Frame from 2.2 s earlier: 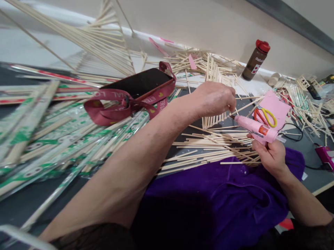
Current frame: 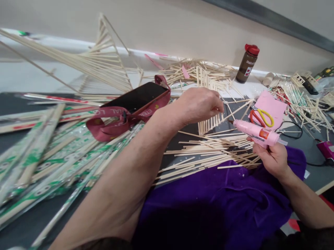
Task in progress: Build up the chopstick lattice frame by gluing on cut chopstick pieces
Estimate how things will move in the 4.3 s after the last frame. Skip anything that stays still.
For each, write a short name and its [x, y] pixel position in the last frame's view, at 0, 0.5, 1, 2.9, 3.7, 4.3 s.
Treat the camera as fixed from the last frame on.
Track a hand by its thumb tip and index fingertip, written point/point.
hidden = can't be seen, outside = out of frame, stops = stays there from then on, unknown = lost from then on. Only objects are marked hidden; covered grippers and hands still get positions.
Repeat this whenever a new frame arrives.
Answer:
pink hot glue gun: [258, 133] [296, 114] [288, 105] [273, 108] stops
chopstick lattice frame: [211, 119] [217, 108] [217, 108] [214, 108] stops
right hand: [254, 146]/[249, 140] [284, 120]/[281, 121] [288, 105]/[286, 105] unknown

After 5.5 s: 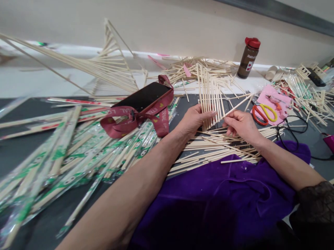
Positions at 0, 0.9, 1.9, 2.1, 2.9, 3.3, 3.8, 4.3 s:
chopstick lattice frame: [214, 101] [214, 101] [213, 100] [213, 100] [215, 99] [214, 99] [211, 101] [206, 95]
left hand: [218, 115]/[216, 111] [217, 115]/[215, 111] [217, 114]/[215, 110] [217, 114]/[215, 111] [217, 114]/[214, 111] [216, 112]/[213, 110] [210, 108]/[208, 104] [204, 101]/[202, 97]
right hand: [224, 119]/[223, 121] [224, 119]/[224, 121] [225, 120]/[222, 121] [225, 120]/[223, 122] [225, 121]/[223, 122] [228, 123]/[228, 127] [251, 108]/[249, 118] [227, 132]/[223, 128]

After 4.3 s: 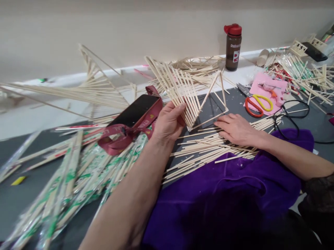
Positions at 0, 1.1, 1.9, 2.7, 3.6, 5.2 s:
chopstick lattice frame: [189, 97] [196, 106] [194, 103] [194, 102] [198, 103] [198, 104]
left hand: [188, 104]/[186, 99] [195, 112]/[193, 108] [193, 110]/[194, 108] [193, 109]/[193, 108] [196, 109]/[194, 108] [197, 111]/[195, 107]
right hand: [220, 131]/[216, 127] [215, 154]/[220, 154] [221, 87]/[221, 88] [218, 94]/[217, 95] [223, 86]/[225, 101] [229, 96]/[232, 97]

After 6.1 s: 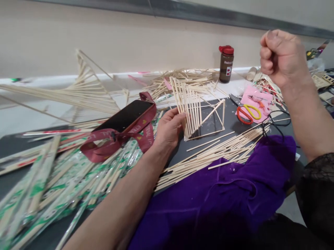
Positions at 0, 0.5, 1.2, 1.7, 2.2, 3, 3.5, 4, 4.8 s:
cut chopstick piece: hidden hidden hidden hidden hidden hidden [232, 62] [188, 137] [189, 144]
cut chopstick piece: hidden hidden hidden hidden hidden hidden [231, 63] [187, 139] [188, 146]
left hand: [188, 114]/[186, 110] [231, 130]/[219, 85] [267, 206]/[269, 214] [263, 209]/[264, 216] [258, 207]/[256, 210] [260, 215]/[253, 213] [262, 209]/[259, 208] [208, 150]/[202, 152] [189, 140]/[189, 142]
right hand: [264, 34]/[265, 42] [242, 97]/[256, 117] [264, 74]/[265, 79] [249, 78]/[251, 79] unknown

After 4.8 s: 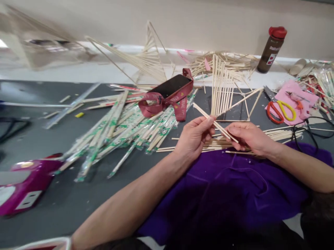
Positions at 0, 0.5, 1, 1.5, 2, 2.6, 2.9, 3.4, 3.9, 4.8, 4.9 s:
cut chopstick piece: [216, 123] [216, 124] [215, 126] [215, 125] [219, 142] [224, 148] [224, 150] [225, 153] [227, 151] [229, 153] [229, 154]
cut chopstick piece: [214, 124] [215, 125] [211, 126] [210, 126] [216, 144] [220, 149] [222, 150] [223, 155] [223, 154] [226, 155] [227, 156]
left hand: [217, 119]/[215, 122] [217, 121]/[217, 120] [218, 124]/[219, 122] [220, 122]/[219, 122] [228, 142]/[227, 143] [232, 149]/[230, 151] [233, 149]/[230, 152] [235, 150]/[232, 153] [236, 148]/[234, 152] [238, 150]/[236, 154] [238, 150]/[236, 154]
right hand: [226, 130]/[226, 138] [228, 139]/[229, 141] [230, 140]/[230, 145] [230, 140]/[231, 145] [234, 128]/[238, 135] [233, 131]/[229, 129] [235, 132]/[228, 131] [236, 133]/[229, 133] [236, 133]/[232, 132] stops

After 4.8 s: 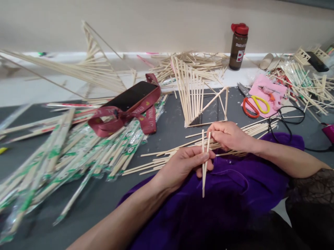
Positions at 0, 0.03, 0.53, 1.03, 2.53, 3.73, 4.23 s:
cut chopstick piece: [207, 160] [207, 160] [206, 183] [202, 163] [186, 136] [210, 147] [233, 122]
cut chopstick piece: [203, 163] [204, 163] [203, 183] [200, 165] [181, 137] hidden hidden
left hand: [213, 155]/[214, 159] [214, 155]/[215, 159] [212, 178]/[216, 189] [205, 159]/[210, 164] [188, 131]/[189, 131] [211, 157]/[218, 168] [211, 154]/[222, 158]
right hand: [212, 134]/[208, 139] [213, 134]/[208, 139] [224, 130]/[224, 133] [256, 66]/[254, 68] [202, 154]/[208, 159] [211, 147]/[208, 144] [245, 95]/[244, 103]

